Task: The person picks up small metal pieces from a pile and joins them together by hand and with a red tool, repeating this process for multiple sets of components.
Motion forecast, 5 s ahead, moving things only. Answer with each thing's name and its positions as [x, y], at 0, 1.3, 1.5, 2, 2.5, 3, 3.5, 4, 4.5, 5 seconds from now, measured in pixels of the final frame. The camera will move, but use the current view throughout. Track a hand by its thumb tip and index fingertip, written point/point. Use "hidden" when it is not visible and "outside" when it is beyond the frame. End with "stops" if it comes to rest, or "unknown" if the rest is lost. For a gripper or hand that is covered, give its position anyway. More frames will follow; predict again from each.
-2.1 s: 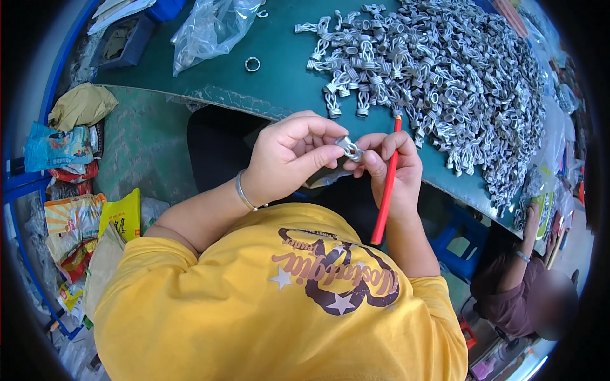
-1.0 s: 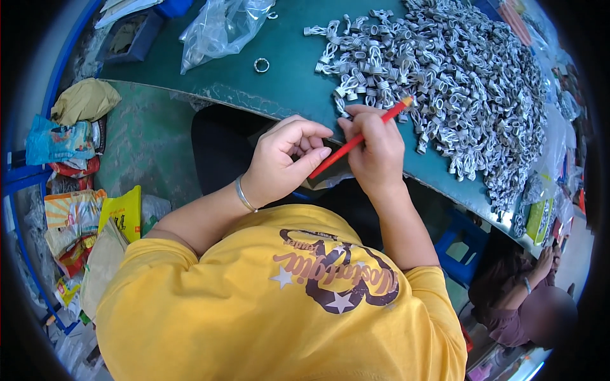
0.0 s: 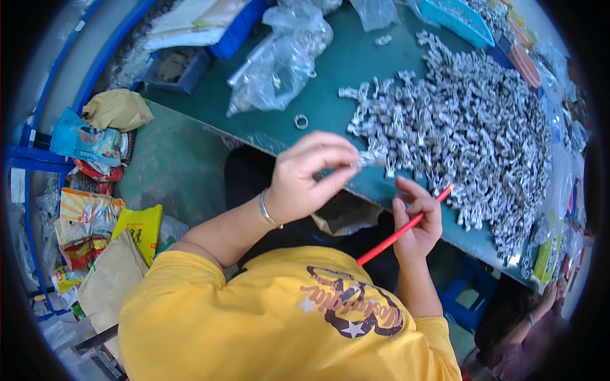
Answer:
red pencil tool: [405, 227] [397, 220] [403, 226] [401, 233] [399, 239] [410, 180] [410, 219] [403, 231] [396, 237] [383, 226]
twisted metal piece: hidden [379, 189] [379, 193] [380, 210] [371, 213] hidden hidden hidden hidden hidden
twisted metal piece: hidden hidden hidden hidden hidden hidden [372, 196] [378, 203] [368, 215] [357, 205]
left hand: [346, 164]/[351, 153] [363, 188]/[366, 181] [362, 196]/[365, 181] [365, 213]/[374, 200] [353, 215]/[360, 202] [353, 205]/[358, 195] [359, 191]/[366, 183] [360, 207]/[366, 192] [353, 213]/[361, 202] [344, 207]/[347, 199]
right hand: [395, 201]/[409, 208] [388, 196]/[402, 196] [388, 203]/[405, 207] [387, 213]/[405, 216] [374, 223]/[405, 221] [401, 165]/[413, 168] [400, 191]/[410, 193] [379, 214]/[407, 214] [365, 228]/[398, 226] [362, 216]/[384, 216]

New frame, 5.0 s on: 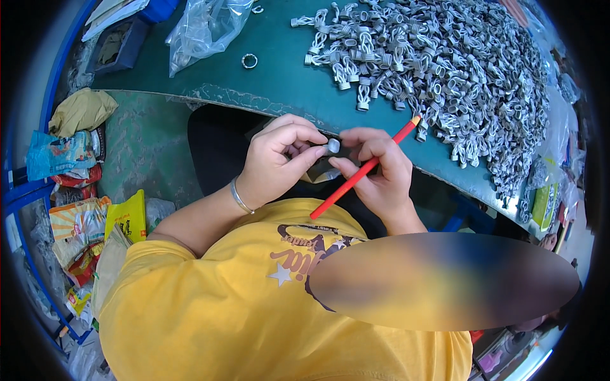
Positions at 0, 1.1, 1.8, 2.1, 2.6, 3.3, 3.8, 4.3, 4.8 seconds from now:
red pencil tool: [365, 169] [388, 176] [388, 117] [398, 151] [384, 177] [385, 160] [414, 143] [422, 165] [414, 178]
twisted metal piece: [363, 95] [352, 146] hidden hidden hidden hidden hidden hidden hidden
twisted metal piece: hidden hidden [377, 89] [370, 101] [352, 153] hidden hidden hidden hidden
twisted metal piece: hidden hidden hidden hidden hidden hidden hidden [386, 131] [370, 143]
left hand: [316, 152]/[318, 142] [333, 158]/[337, 139] [325, 153]/[328, 131] [328, 151]/[334, 125] [339, 164]/[347, 139] [323, 153]/[324, 138] [348, 137]/[352, 113] [370, 133]/[375, 116] [350, 143]/[358, 129]
right hand: [338, 159]/[365, 157] [358, 158]/[390, 157] [373, 105]/[389, 105] [385, 115]/[404, 124] [363, 154]/[386, 160] [361, 139]/[383, 141] [402, 112]/[419, 128] [400, 133]/[418, 132] [372, 158]/[419, 157]

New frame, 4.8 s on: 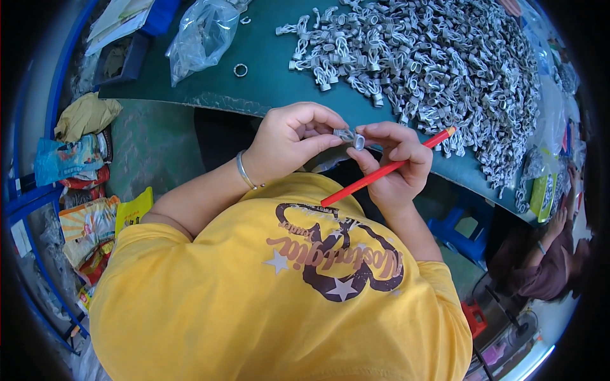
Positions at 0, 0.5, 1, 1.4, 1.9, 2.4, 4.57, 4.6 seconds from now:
red pencil tool: [388, 169] [385, 169] [381, 162] [381, 142] [402, 148] [388, 142] [372, 149] [372, 146]
twisted metal piece: [349, 138] [350, 141] [345, 138] [317, 102] hidden hidden hidden hidden
left hand: [332, 139]/[339, 126] [331, 149]/[335, 134] [335, 146]/[337, 130] [307, 96]/[310, 94] outside [307, 79]/[308, 71] [292, 65]/[295, 59] [290, 66]/[293, 63]
right hand: [350, 152]/[392, 150] [356, 150]/[389, 150] [353, 143]/[383, 146] [359, 123]/[382, 124] [384, 120]/[402, 127] [369, 117]/[386, 121] [354, 124]/[370, 130] [355, 122]/[370, 128]

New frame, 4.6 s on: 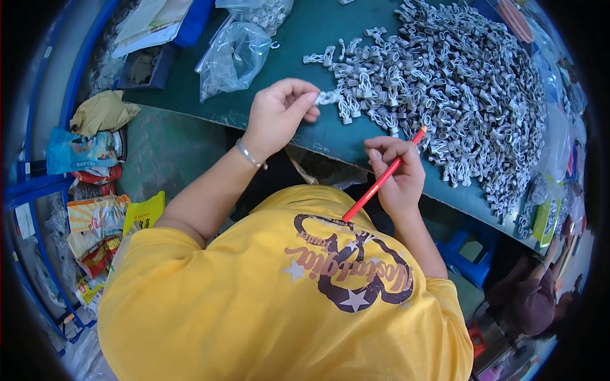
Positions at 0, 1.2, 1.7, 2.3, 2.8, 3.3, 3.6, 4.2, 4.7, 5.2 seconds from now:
red pencil tool: [385, 175] [374, 183] [386, 178] [383, 170] [389, 181] [366, 185] [376, 180] [380, 158] [393, 170] [392, 179]
twisted metal piece: [327, 98] [330, 170] hidden hidden hidden hidden hidden hidden hidden hidden
twisted metal piece: hidden hidden [339, 106] [355, 142] [359, 155] [345, 170] hidden hidden hidden hidden
twisted metal piece: hidden hidden hidden hidden hidden hidden [356, 112] [347, 117] [356, 151] [361, 157]
left hand: [314, 96]/[317, 92] [318, 175]/[323, 163] [341, 115]/[332, 97] [342, 147]/[345, 132] [341, 159]/[347, 142] [320, 167]/[324, 163] [345, 115]/[354, 106] [339, 121]/[346, 114] [353, 163]/[359, 133] [348, 164]/[354, 148]
right hand: [370, 152]/[384, 159] [354, 169]/[374, 168] [371, 158]/[387, 161] [368, 149]/[383, 150] [361, 166]/[398, 161] [344, 174]/[367, 173] [359, 160]/[376, 166] [366, 141]/[380, 145] [375, 143]/[394, 149] [369, 163]/[394, 163]

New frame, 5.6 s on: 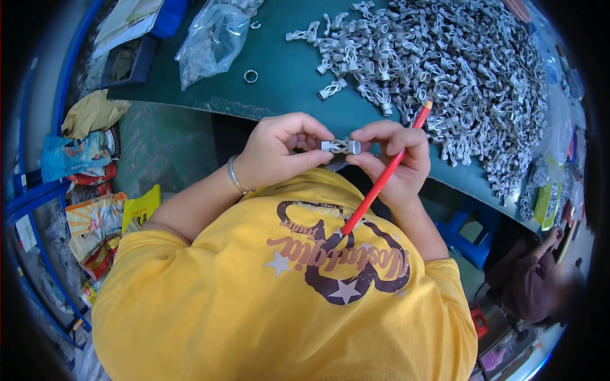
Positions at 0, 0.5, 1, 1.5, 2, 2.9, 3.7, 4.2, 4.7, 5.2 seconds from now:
red pencil tool: [388, 169] [383, 163] [378, 150] [379, 153] [367, 163] [377, 152] [384, 152] [353, 165] [379, 152] [382, 139]
twisted metal piece: [332, 90] [332, 90] [347, 117] [349, 131] [323, 154] hidden hidden hidden hidden hidden
twisted metal piece: hidden hidden hidden hidden hidden [313, 74] [352, 126] [327, 153] hidden hidden
twisted metal piece: [297, 35] [297, 35] [297, 35] [297, 35] [297, 35] [297, 35] [297, 35] [297, 35] [311, 47] [356, 107]
left hand: [325, 156]/[325, 139] [323, 117]/[321, 103] [330, 118]/[328, 109] [341, 137]/[342, 121] [308, 161]/[310, 146] [305, 80]/[303, 74] [331, 133]/[337, 117] [302, 111]/[303, 99] [301, 56]/[304, 51] [334, 114]/[338, 100]
right hand: [354, 156]/[390, 148] [359, 139]/[383, 145] [358, 124]/[378, 133] [358, 136]/[381, 135] [336, 164]/[367, 149] [362, 129]/[379, 136] [356, 137]/[387, 131] [333, 157]/[350, 147] [363, 128]/[376, 131] [362, 120]/[383, 115]

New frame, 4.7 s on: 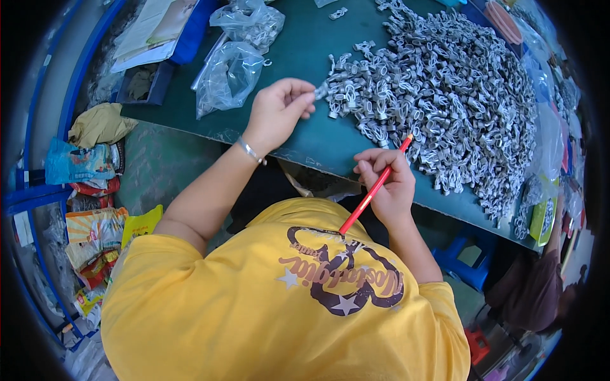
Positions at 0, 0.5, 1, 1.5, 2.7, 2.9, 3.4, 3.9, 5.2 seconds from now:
red pencil tool: [376, 185] [380, 174] [384, 159] [406, 151] [411, 148] [415, 124] [409, 155] [388, 181] [394, 163]
twisted metal piece: [320, 91] [357, 150] [306, 199] hidden hidden hidden hidden hidden hidden
twisted metal piece: hidden hidden hidden [389, 116] [321, 168] [325, 168] [337, 146] [339, 151] hidden
twisted metal piece: hidden hidden hidden hidden hidden hidden [384, 128] [364, 157] hidden
left hand: [309, 95]/[312, 89] [337, 152]/[341, 139] [323, 174]/[333, 184] [333, 186]/[340, 177] [341, 141]/[352, 148] [348, 143]/[347, 148] [357, 152]/[358, 140] [358, 160]/[362, 145] [333, 195]/[340, 189]
right hand: [363, 163]/[375, 166] [362, 156]/[381, 151] [370, 145]/[384, 148] [395, 124]/[409, 129] [398, 131]/[413, 136] [404, 111]/[418, 110] [396, 127]/[415, 131] [372, 163]/[390, 161] [385, 148]/[397, 152]

